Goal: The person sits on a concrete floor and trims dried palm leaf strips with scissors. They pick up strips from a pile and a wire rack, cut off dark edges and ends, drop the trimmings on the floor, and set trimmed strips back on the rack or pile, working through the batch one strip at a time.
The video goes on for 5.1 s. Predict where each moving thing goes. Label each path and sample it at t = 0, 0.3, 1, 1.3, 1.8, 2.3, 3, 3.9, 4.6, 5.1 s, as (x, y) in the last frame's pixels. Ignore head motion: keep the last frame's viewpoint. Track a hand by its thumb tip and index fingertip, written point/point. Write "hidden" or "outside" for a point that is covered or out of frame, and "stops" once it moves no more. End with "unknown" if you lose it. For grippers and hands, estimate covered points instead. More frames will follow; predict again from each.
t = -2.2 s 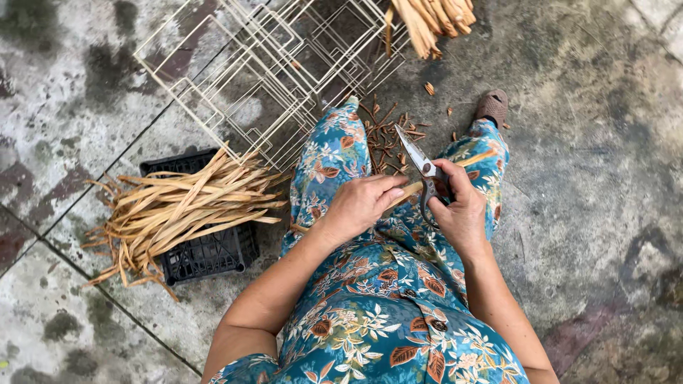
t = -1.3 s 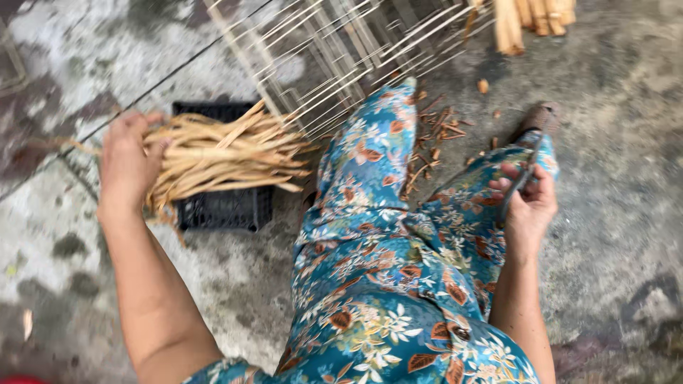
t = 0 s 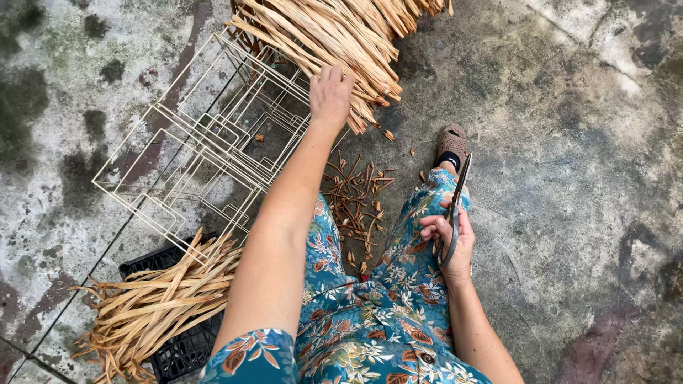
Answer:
metal scissors with dark handles: (455, 208) (449, 210) (429, 241) (410, 297) (406, 301) (427, 274) (531, 274) (510, 275) (455, 269) (442, 267)
dried tan leaf strip: hidden (260, 74) (271, 207) (290, 217) (293, 225) (287, 223) (345, 249) (327, 255) (373, 274) (313, 281)
left hand: (348, 89)/(351, 82) (312, 103)/(308, 100) (342, 262)/(343, 242) (364, 270)/(376, 259) (379, 285)/(376, 270) (390, 276)/(390, 263) (360, 238)/(387, 246) (321, 228)/(341, 212) (380, 291)/(392, 267) (304, 237)/(325, 228)
right hand: (440, 218)/(443, 203) (435, 218)/(438, 203) (410, 262)/(420, 227) (391, 333)/(410, 265) (383, 336)/(403, 271) (400, 296)/(416, 262) (492, 295)/(493, 269) (495, 274)/(509, 252) (442, 299)/(451, 248) (425, 284)/(445, 253)

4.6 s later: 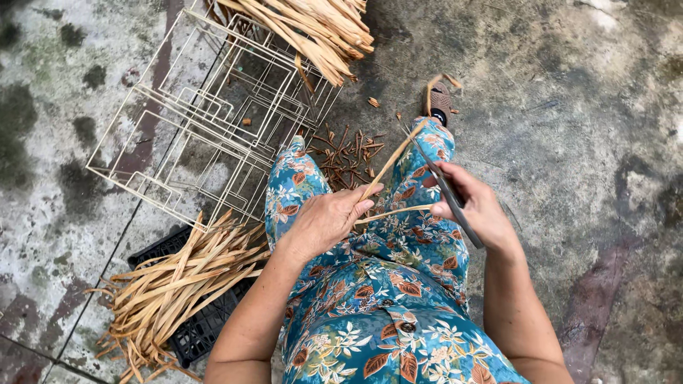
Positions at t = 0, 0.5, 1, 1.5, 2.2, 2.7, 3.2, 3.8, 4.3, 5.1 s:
metal scissors with dark handles: (443, 183) (434, 194) (416, 182) (370, 187) (421, 157) (427, 148) (429, 146) (432, 147) (434, 141) (427, 137)
dried tan leaf strip: (365, 196) (310, 218) (270, 190) (296, 182) (42, 287) (165, 291) hidden hidden hidden hidden
left hand: (371, 204)/(380, 183) (294, 170)/(314, 164) (233, 169)/(220, 157) (363, 245)/(360, 216) (59, 274)/(24, 264) (132, 300)/(127, 298) unknown
right hand: (434, 211)/(438, 166) (420, 212)/(435, 181) (421, 207)/(427, 180) (369, 208)/(370, 182) (408, 168)/(410, 151) (417, 160)/(418, 149) (421, 156)/(419, 149) (425, 155)/(419, 147) (427, 151)/(421, 141) (419, 151)/(414, 139)

